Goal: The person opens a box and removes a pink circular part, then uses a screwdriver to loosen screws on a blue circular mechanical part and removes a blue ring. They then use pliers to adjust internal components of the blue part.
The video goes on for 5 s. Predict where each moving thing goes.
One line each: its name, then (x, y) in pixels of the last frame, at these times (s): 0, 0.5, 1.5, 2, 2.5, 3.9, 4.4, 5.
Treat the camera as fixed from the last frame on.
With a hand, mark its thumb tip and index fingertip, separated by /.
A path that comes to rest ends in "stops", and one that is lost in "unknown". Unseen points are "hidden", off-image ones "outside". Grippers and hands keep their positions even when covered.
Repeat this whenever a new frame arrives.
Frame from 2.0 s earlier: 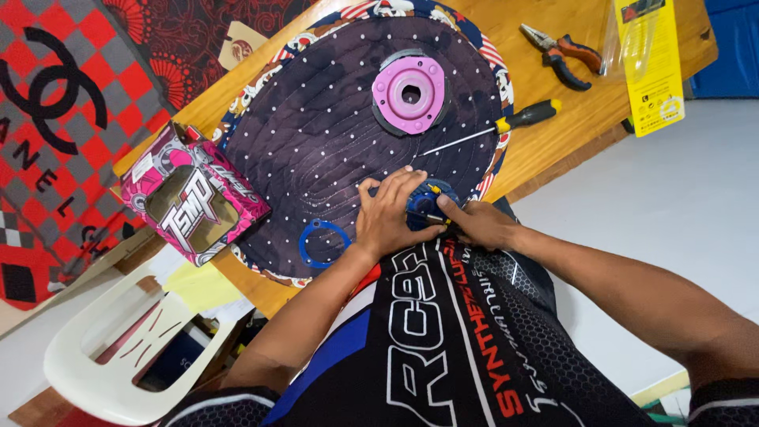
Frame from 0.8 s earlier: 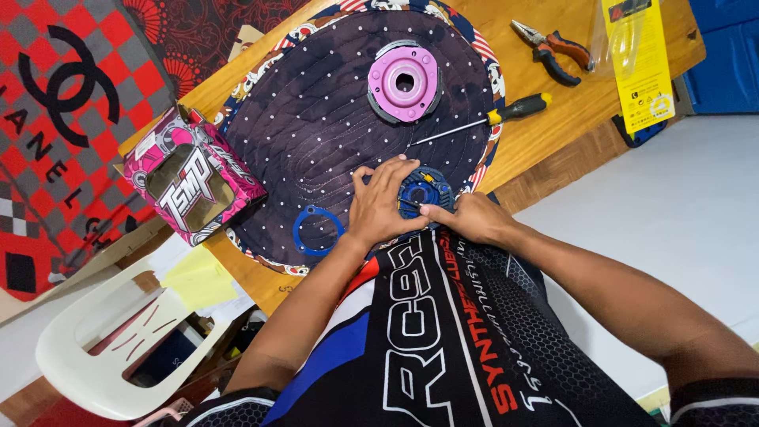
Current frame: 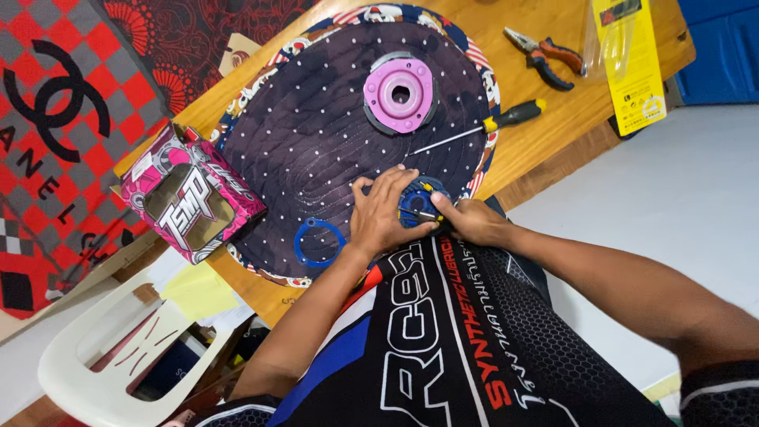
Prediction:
blue circular clutch assembly: (420, 203) (423, 204) (420, 209) (422, 214) (403, 264) (384, 241) (391, 235) (394, 241)
black and yellow pliers: (439, 219) (447, 221) (488, 102) (477, 100) stops
left hand: (432, 229)/(414, 171) (435, 228)/(416, 170) (410, 219)/(385, 219) (412, 222)/(410, 221) (371, 278)/(388, 272) (356, 260)/(372, 247) (367, 242)/(365, 206) (406, 257)/(378, 203)
right hand: (436, 195)/(459, 238) (429, 203)/(463, 239) (485, 123)/(501, 95) (431, 196)/(424, 180) (434, 222)/(406, 211) (428, 229)/(399, 195) (406, 288)/(358, 197) (409, 284)/(380, 230)

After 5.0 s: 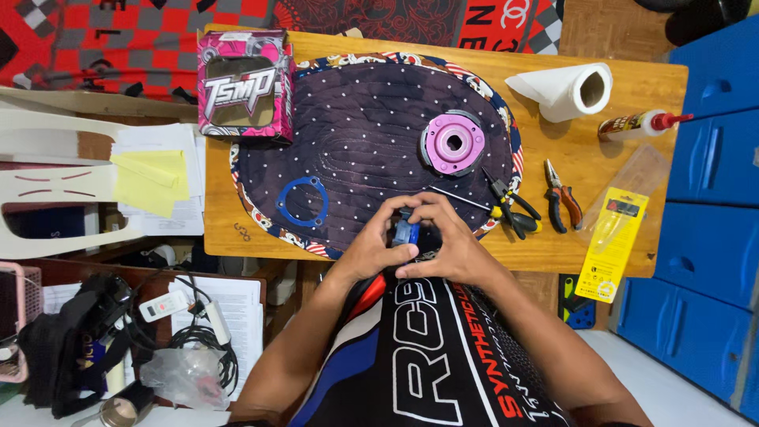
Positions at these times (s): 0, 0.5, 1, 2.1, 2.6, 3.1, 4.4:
blue circular clutch assembly: (413, 235) (387, 216) (367, 205) (361, 204) (361, 203) (365, 206) (370, 211)
black and yellow screwdriver: (491, 210) (488, 209) (473, 221) (448, 249) (446, 250) (451, 246) (463, 249)
left hand: (415, 252)/(418, 201) (380, 208)/(374, 181) (399, 219)/(351, 173) (394, 213)/(354, 181) (395, 215)/(355, 184) (396, 218)/(363, 189) (393, 227)/(352, 198)
right hand: (401, 275)/(411, 219) (474, 214)/(484, 194) (464, 216)/(464, 207) (441, 245)/(435, 234) (441, 249)/(432, 237) (448, 251)/(440, 247) (470, 257)/(461, 236)

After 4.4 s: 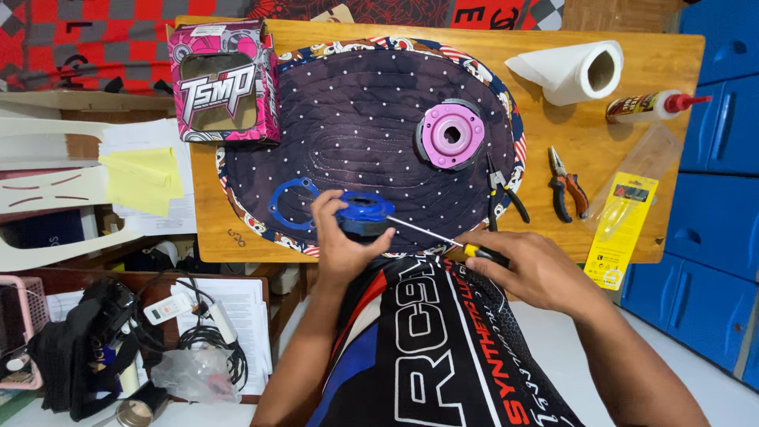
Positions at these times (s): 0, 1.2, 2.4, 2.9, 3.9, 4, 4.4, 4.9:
blue circular clutch assembly: (363, 215) (377, 213) (384, 216) (386, 214) (389, 214) (390, 213) (389, 208) (407, 226)
black and yellow screwdriver: (463, 247) (462, 246) (471, 244) (466, 239) (463, 240) (477, 244) (472, 213) (431, 197)
left hand: (388, 230)/(343, 203) (401, 226)/(357, 196) (406, 228)/(370, 193) (407, 226)/(374, 195) (411, 227)/(380, 187) (413, 227)/(377, 182) (415, 224)/(359, 173) (400, 242)/(378, 181)
right hand: (470, 263)/(460, 239) (475, 270)/(459, 241) (476, 258)/(459, 227) (466, 255)/(453, 230) (487, 272)/(464, 232) (485, 262)/(470, 232) (464, 232)/(462, 217) (409, 220)/(425, 199)

